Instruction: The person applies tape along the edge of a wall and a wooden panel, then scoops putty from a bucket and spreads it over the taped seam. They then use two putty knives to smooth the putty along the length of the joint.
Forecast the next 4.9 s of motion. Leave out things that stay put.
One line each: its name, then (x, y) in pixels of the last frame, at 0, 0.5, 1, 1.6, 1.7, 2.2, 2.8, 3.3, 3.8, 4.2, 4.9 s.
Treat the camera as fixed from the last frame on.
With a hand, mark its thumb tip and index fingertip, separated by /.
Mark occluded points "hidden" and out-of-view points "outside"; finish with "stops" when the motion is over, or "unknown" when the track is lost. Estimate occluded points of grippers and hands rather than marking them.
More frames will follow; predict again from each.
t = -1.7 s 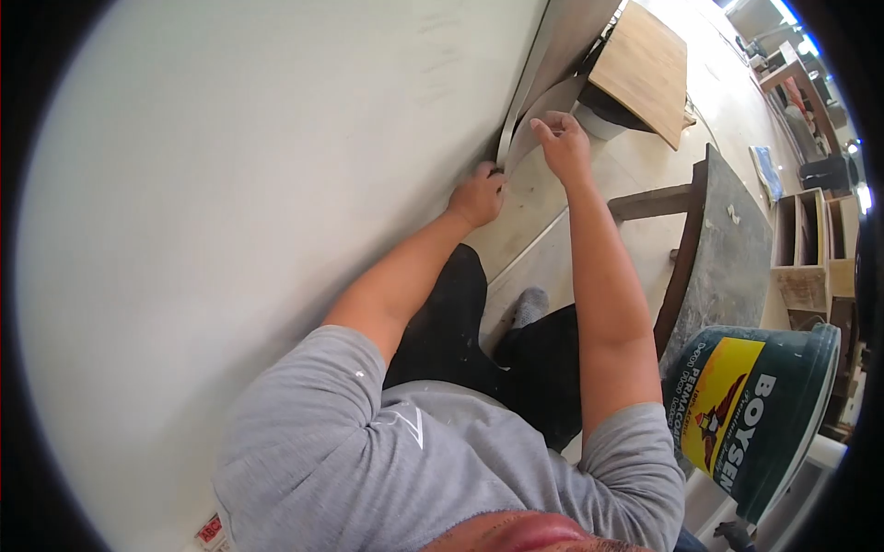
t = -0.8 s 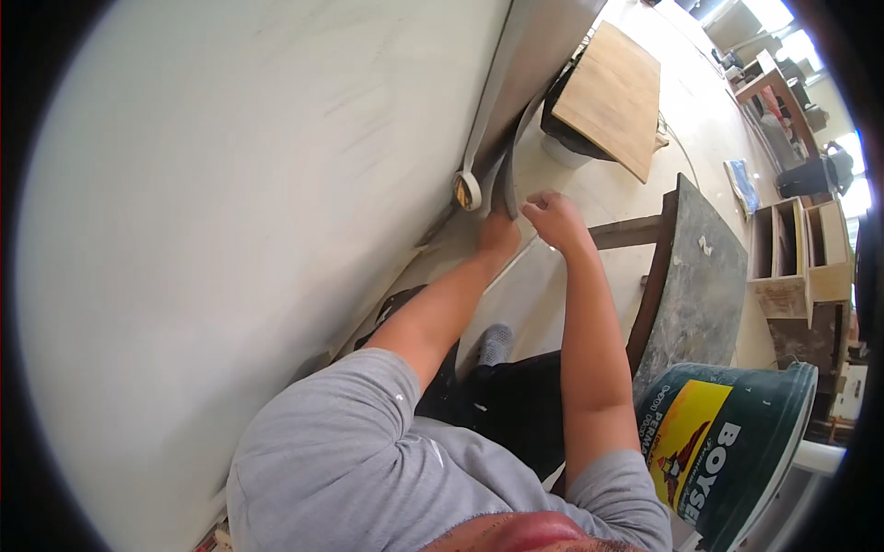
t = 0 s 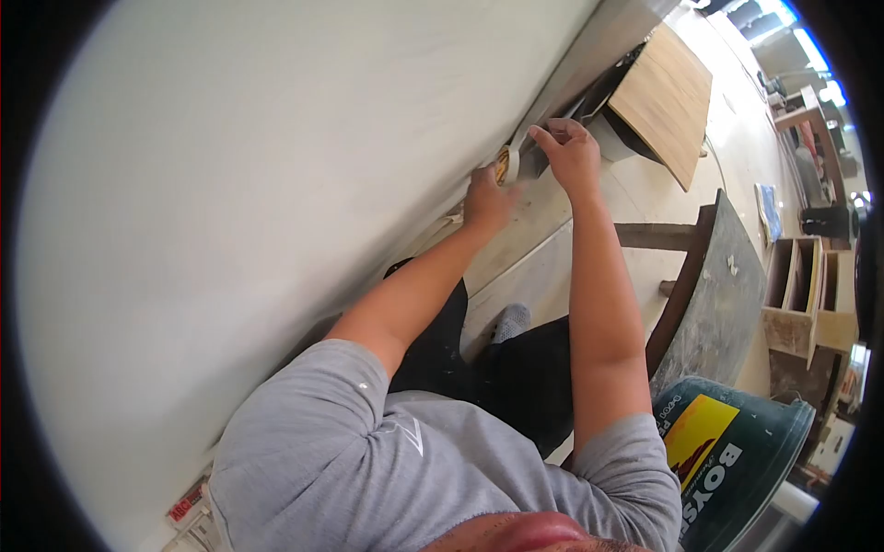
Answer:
masking tape roll: (506, 164) (481, 183) (477, 178) hidden hidden hidden hidden hidden (469, 193) hidden hidden
left hand: (520, 184)/(494, 167) (486, 210)/(489, 177) (490, 190)/(493, 165) (498, 176)/(504, 153) (497, 177)/(504, 153) (499, 174)/(506, 152) (500, 175)/(506, 152) (496, 178)/(503, 152) (473, 211)/(477, 185) (484, 194)/(488, 176) (491, 185)/(493, 169)
right hand: (535, 130)/(550, 130) (531, 120)/(547, 123) (530, 120)/(546, 124) (529, 119)/(546, 125) (529, 119)/(545, 124) (529, 119)/(547, 123) (525, 125)/(542, 130) (514, 143)/(530, 147) stops

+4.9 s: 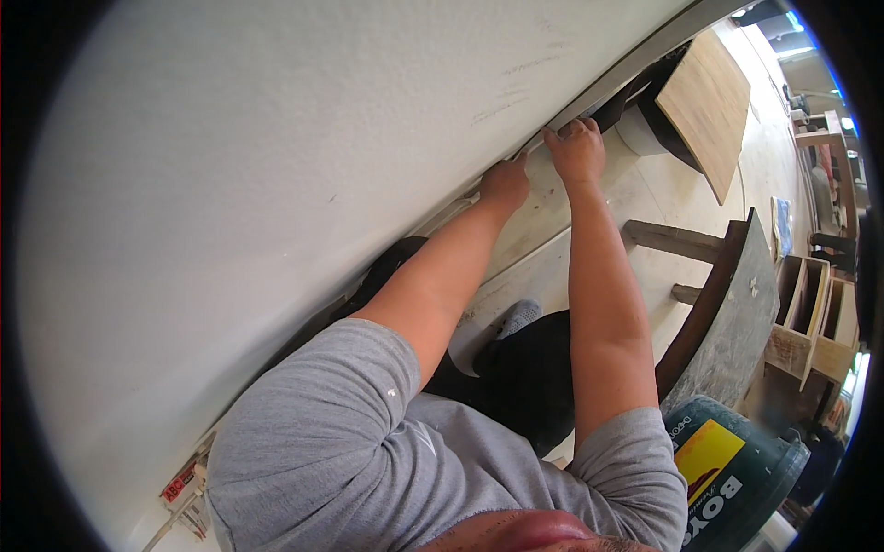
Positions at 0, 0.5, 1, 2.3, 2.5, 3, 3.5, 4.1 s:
masking tape roll: hidden hidden hidden (500, 188) (497, 192) (495, 193) (494, 190) (491, 223)
left hand: (519, 169)/(522, 151) (518, 168)/(524, 149) (518, 169)/(524, 149) (500, 197)/(499, 183) (499, 195)/(497, 182) (500, 190)/(501, 190) (498, 187)/(491, 186) (498, 224)/(489, 225)
right hand: (547, 132)/(564, 134) (546, 131)/(564, 133) (541, 139)/(556, 136) (525, 150)/(539, 154) (505, 171)/(506, 182) (497, 182)/(498, 187) (496, 183)/(494, 186) (511, 162)/(511, 170)

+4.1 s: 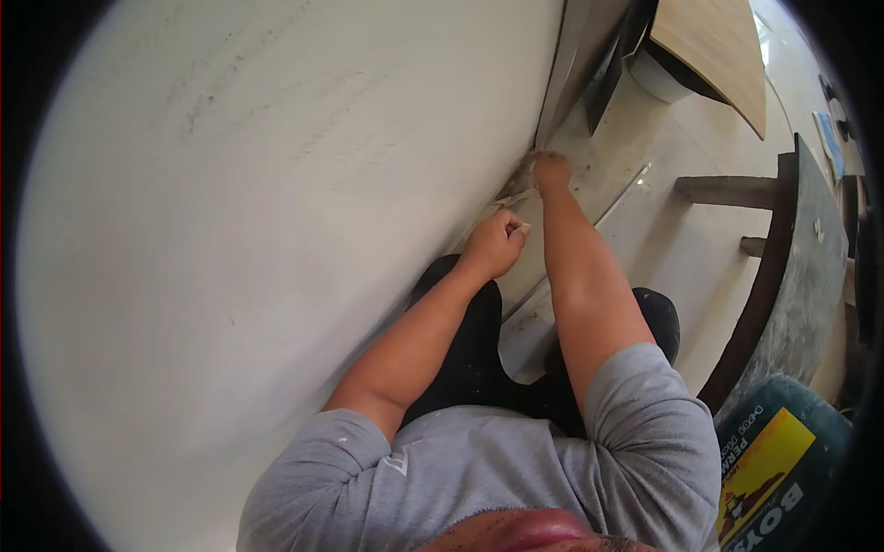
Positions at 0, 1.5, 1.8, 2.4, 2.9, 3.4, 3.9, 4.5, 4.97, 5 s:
masking tape roll: (519, 228) (520, 224) (520, 224) (520, 224) (520, 221) (517, 216) (526, 222) (671, 302) hidden hidden
left hand: (526, 227)/(518, 230) (525, 225)/(520, 226) (525, 224)/(520, 226) (525, 225)/(520, 225) (526, 223)/(519, 223) (525, 223)/(518, 223) (539, 229)/(530, 226) (688, 317)/(660, 298) unknown
right hand: (534, 152)/(538, 159) (537, 146)/(539, 156) (536, 146)/(539, 156) (537, 146)/(540, 155) (539, 143)/(556, 144) (558, 93)/(584, 83) unknown

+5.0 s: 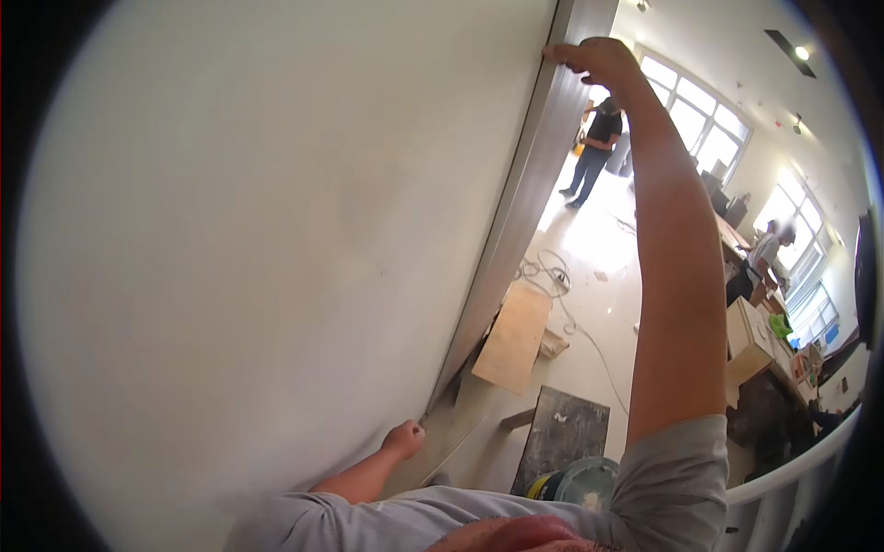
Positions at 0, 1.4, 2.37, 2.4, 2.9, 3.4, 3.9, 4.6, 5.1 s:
masking tape roll: hidden (503, 455) (519, 546) (519, 549) outside outside outside outside (753, 551)
left hand: (423, 433)/(417, 433) (507, 457)/(515, 442) (590, 504)/(604, 499) (593, 507)/(606, 501) outside outside outside outside unknown
right hand: (550, 57)/(570, 67) (585, 521)/(582, 522) outside outside outside outside unknown

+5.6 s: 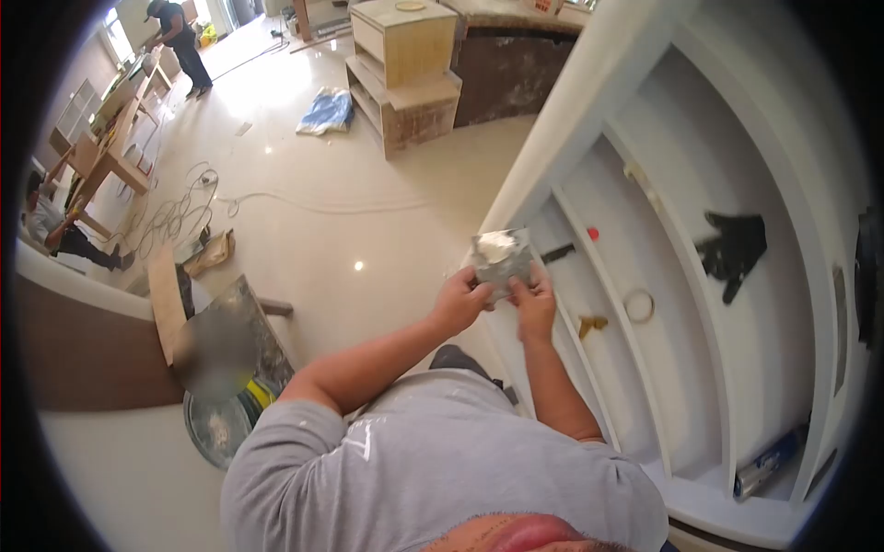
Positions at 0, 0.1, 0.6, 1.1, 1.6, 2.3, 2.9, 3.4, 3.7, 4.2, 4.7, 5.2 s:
metal putty blade with putty: (500, 258) (463, 229) (336, 112) (322, 65) (317, 61) (341, 66) (323, 46) (292, 49) (308, 84) (280, 77) (252, 138) (226, 239)
plain metal putty blade: hidden hidden hidden hidden hidden (294, 86) (293, 69) (291, 66) (268, 47) (249, 70) (233, 151) (286, 377)
left hand: (492, 285)/(493, 277) (455, 253)/(458, 246) (332, 130)/(333, 125) (317, 82)/(320, 77) (311, 79)/(314, 73) (288, 82)/(296, 82) (284, 67)/(289, 67) (282, 66)/(287, 64) (260, 47)/(266, 45) (245, 80)/(246, 66) (241, 167)/(233, 152) (292, 380)/(289, 387)
right hand: (513, 279)/(527, 264) (477, 247)/(492, 233) (352, 117)/(364, 110) (324, 76)/(344, 69) (325, 67)/(339, 68) (360, 61)/(359, 61) (334, 41)/(333, 47) (293, 62)/(291, 47) (321, 80)/(319, 86) (289, 65)/(284, 72) (250, 116)/(241, 128) (217, 218)/(214, 231)

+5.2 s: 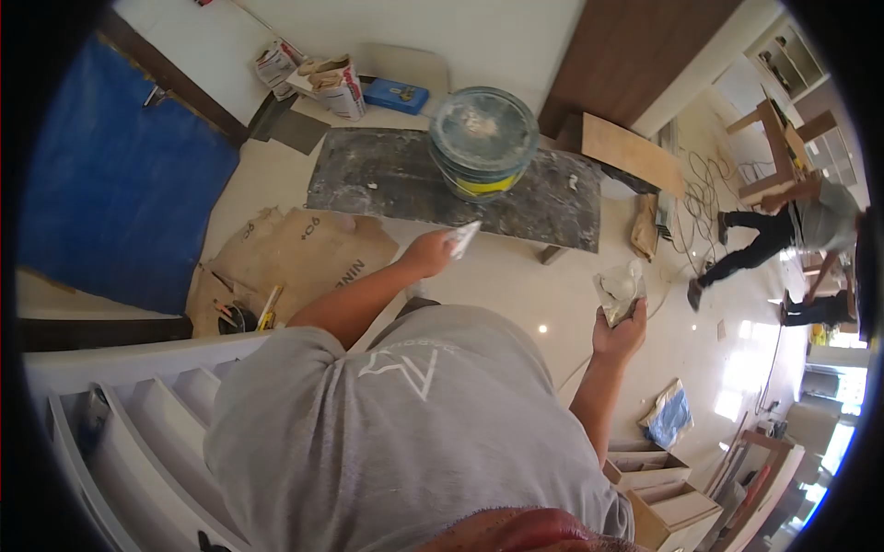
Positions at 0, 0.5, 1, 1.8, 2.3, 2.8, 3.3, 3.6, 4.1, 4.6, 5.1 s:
metal putty blade with putty: (620, 290) (521, 152) (498, 90) (477, 116) (479, 114) (480, 116) (484, 89) (485, 93) (585, 141) (623, 161) (616, 163)
plain metal putty blade: (463, 239) (337, 193) (334, 192) (339, 176) (359, 125) (385, 106) (360, 125) (370, 113) (446, 103) (471, 115) (469, 115)
left hand: (454, 244)/(454, 233) (332, 191)/(330, 191) (330, 188)/(325, 196) (337, 168)/(331, 173) (356, 121)/(348, 127) (383, 101)/(376, 105) (359, 120)/(351, 124) (368, 107)/(358, 112) (455, 90)/(450, 100) (471, 100)/(462, 106) (470, 98)/(460, 106)
right hand: (643, 301)/(636, 285) (546, 147)/(538, 143) (511, 81)/(509, 87) (494, 110)/(485, 111) (496, 109)/(488, 109) (496, 111)/(486, 112) (500, 85)/(492, 85) (502, 89)/(494, 89) (602, 138)/(594, 137) (639, 162)/(630, 156) (631, 160)/(623, 160)

